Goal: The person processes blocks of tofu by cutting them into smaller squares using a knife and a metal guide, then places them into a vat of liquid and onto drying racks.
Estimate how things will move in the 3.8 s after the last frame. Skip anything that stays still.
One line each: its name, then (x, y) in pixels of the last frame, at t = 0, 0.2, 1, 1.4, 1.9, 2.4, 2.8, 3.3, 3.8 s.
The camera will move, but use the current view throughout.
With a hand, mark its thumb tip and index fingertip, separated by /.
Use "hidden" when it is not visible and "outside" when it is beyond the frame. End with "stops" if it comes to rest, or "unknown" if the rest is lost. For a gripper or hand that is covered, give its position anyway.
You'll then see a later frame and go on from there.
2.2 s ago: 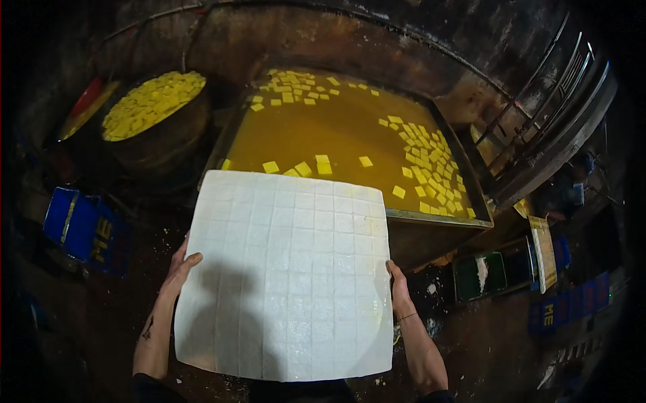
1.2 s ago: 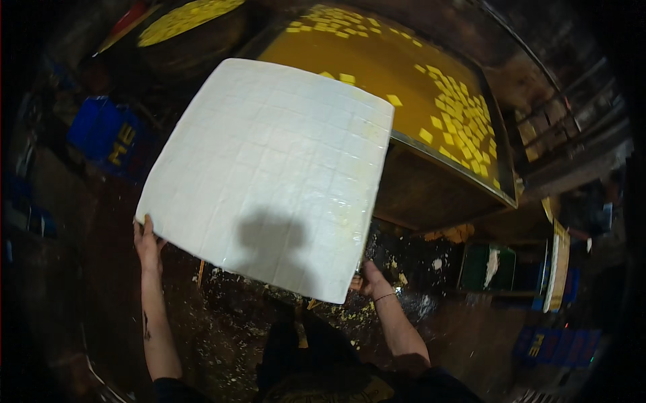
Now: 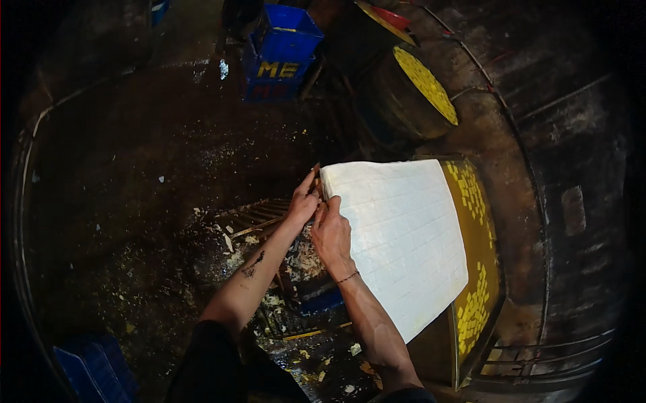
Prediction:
black-handled knife: (325, 196) (330, 199) (371, 338) (364, 367) (397, 358) (444, 318) (458, 291) (454, 294) (418, 328)
strip of tofu trimmings: hidden hidden (351, 293) (359, 353) hidden hidden hidden hidden hidden
left hand: (316, 190)/(316, 165) (328, 186)/(327, 168) (363, 290)/(357, 288) (347, 331)/(352, 332) (279, 229)/(264, 230) (438, 307)/(451, 296) (448, 287)/(454, 281) (456, 293)/(454, 285) (433, 304)/(434, 300)
right hand: (321, 206)/(329, 207) (328, 210)/(337, 211) (366, 341)/(371, 340) (359, 371)/(363, 365) (390, 380)/(389, 375) (439, 324)/(440, 319) (450, 295)/(449, 295) (448, 296)/(450, 296) (411, 332)/(418, 331)

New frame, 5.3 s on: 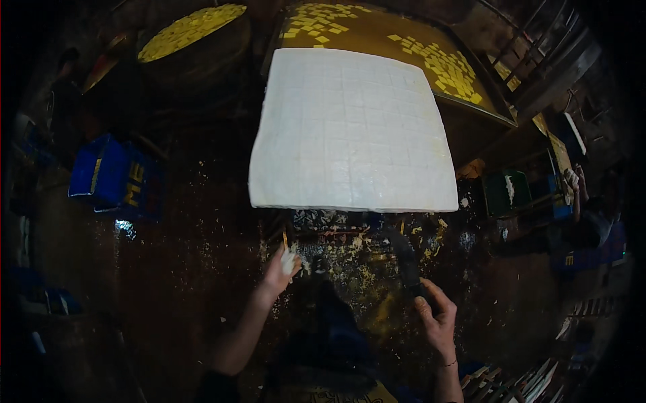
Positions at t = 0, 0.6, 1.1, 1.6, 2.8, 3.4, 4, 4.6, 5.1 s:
black-handled knife: (412, 274) (303, 99) (283, 63) (275, 112) (354, 364) (385, 317) (468, 254) (477, 212) (456, 192)
yellow slatted metal cutting guide: (277, 251) (277, 251) (277, 251) (277, 251) (277, 251) (289, 254) (375, 231) (394, 146) (385, 129)
strip of tofu trimmings: hidden hidden hidden (284, 86) (339, 245) hidden hidden hidden hidden
left hand: (280, 244)/(293, 249) (261, 126)/(264, 129) (296, 78)/(300, 67) (289, 79)/(288, 84) (329, 229)/(327, 241) (281, 267)/(291, 267) (247, 251)/(176, 221) (288, 157)/(281, 149) (281, 144)/(277, 134)
right hand: (417, 298)/(421, 280) (314, 115)/(320, 111) (280, 71)/(286, 69) (271, 118)/(277, 112) (342, 380)/(347, 376) (374, 330)/(375, 322) (453, 262)/(454, 251) (463, 228)/(462, 220) (446, 208)/(446, 204)

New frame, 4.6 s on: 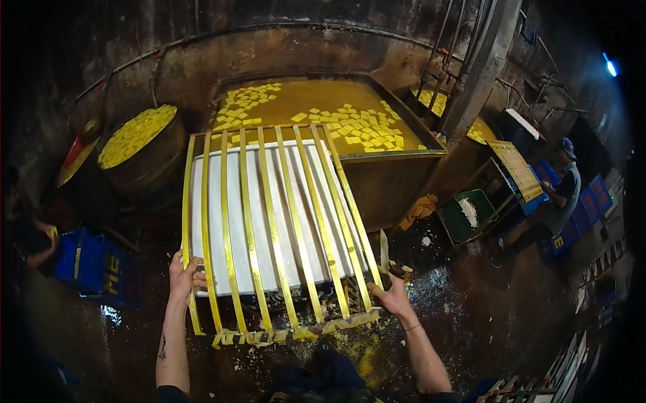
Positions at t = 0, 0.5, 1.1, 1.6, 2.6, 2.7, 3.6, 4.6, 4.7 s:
black-handled knife: (385, 264) (364, 249) (370, 244) (377, 239) (339, 282) (339, 238) (353, 246) (329, 241) (334, 259)
yellow slatted metal cutting guide: (278, 230) (275, 215) (277, 210) (268, 216) (271, 212) stops
left hand: (195, 257)/(192, 250) (195, 244)/(192, 236) (196, 262)/(187, 253) (206, 301)/(206, 300) (312, 281)/(312, 285) (308, 248)/(303, 242) (280, 231)/(268, 203) (285, 228)/(272, 204) (290, 227)/(277, 202)
right hand: (369, 284)/(372, 276) (355, 268)/(357, 263) (354, 261)/(356, 254) (363, 259)/(362, 254) (339, 280)/(332, 271) (335, 232)/(333, 225) (349, 251)/(352, 246) (324, 246)/(329, 244) (328, 263)/(332, 260)

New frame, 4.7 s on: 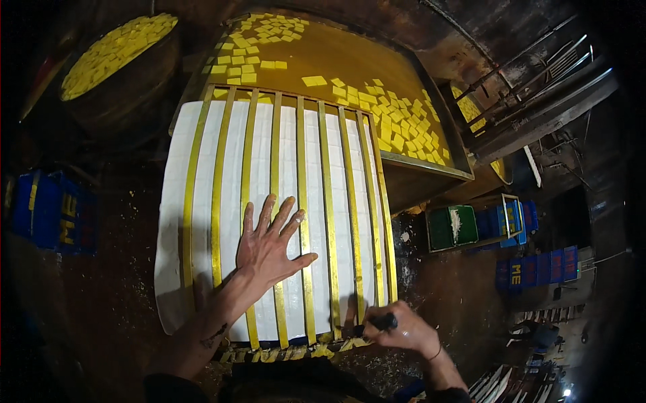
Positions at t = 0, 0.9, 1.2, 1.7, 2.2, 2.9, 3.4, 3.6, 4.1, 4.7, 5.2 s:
black-handled knife: (373, 323) (332, 216) (308, 114) (293, 163) (281, 312) (244, 246) (236, 89) (212, 170) (198, 88) (190, 338) (313, 108)
yellow slatted metal cutting guide: (288, 215) (288, 215) (288, 215) (288, 215) (288, 215) (288, 215) (288, 215) (288, 215) (288, 215) (288, 215) (272, 216)
left hand: (315, 258)/(300, 213) (294, 244)/(286, 215) (308, 248)/(304, 218) (198, 199)/(186, 170) (195, 200)/(189, 174) (191, 204)/(186, 179) (208, 209)/(204, 182) (194, 207)/(188, 180) (202, 207)/(198, 180) (198, 346)/(154, 298) (215, 365)/(225, 355)
right hand: (366, 329)/(370, 322) (318, 227)/(326, 223) (298, 113)/(309, 112) (278, 162)/(285, 165) (273, 323)/(282, 322) (222, 257)/(244, 254) (229, 91)/(236, 89) (208, 177)/(215, 169) (190, 89)/(198, 87) (187, 341)/(191, 340) (312, 120)/(319, 114)

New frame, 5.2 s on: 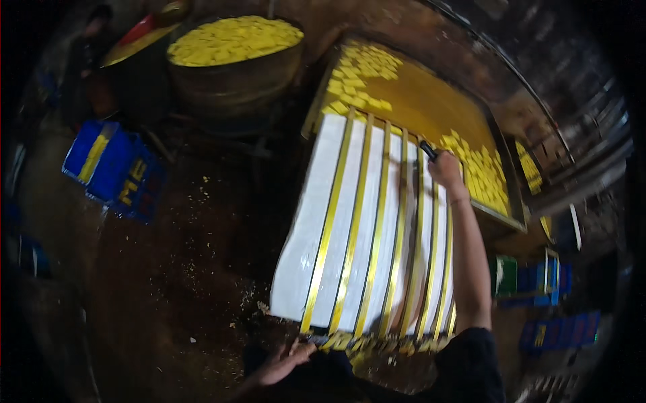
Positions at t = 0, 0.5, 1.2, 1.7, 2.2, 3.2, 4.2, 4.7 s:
black-handled knife: (430, 152) (468, 107) (270, 321) (339, 308) (398, 315) (479, 186) (440, 177) (443, 178)
yellow slatted metal cutting guide: (387, 230) (390, 201) (228, 309) (341, 348) stops
yellow slatted metal cutting guide: hidden hidden hidden (371, 322) (409, 292) (387, 211) (353, 233) (356, 235)
left hand: (305, 348)/(311, 341) (336, 355)/(337, 347) outside outside outside/(296, 399) (395, 322)/(386, 316) (373, 323)/(363, 331) (379, 322)/(366, 333)
right hand: (428, 162)/(432, 158) (456, 112)/(457, 110) (258, 313)/(267, 299) (334, 311)/(343, 309) (403, 311)/(404, 309) (474, 192)/(473, 194) (441, 187)/(430, 178) (444, 186)/(432, 176)

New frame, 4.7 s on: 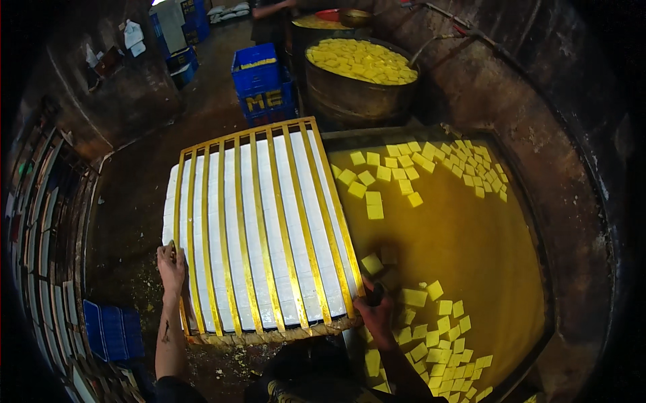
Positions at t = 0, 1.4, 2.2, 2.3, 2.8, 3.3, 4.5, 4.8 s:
black-handled knife: (371, 296) (398, 288) (342, 316) (334, 289) (317, 117) (359, 308) (283, 126) (305, 316)
left hand: (183, 251)/(175, 243) (204, 333)/(202, 329) (283, 317)/(285, 305) (293, 284)/(301, 278) (279, 247)/(260, 208) unknown
right hand: (358, 300)/(365, 279) (383, 296)/(385, 273) (359, 306)/(346, 306) (325, 284)/(318, 278) (308, 119)/(314, 118) (352, 310)/(358, 309) (274, 129)/(283, 127) (297, 310)/(306, 309)

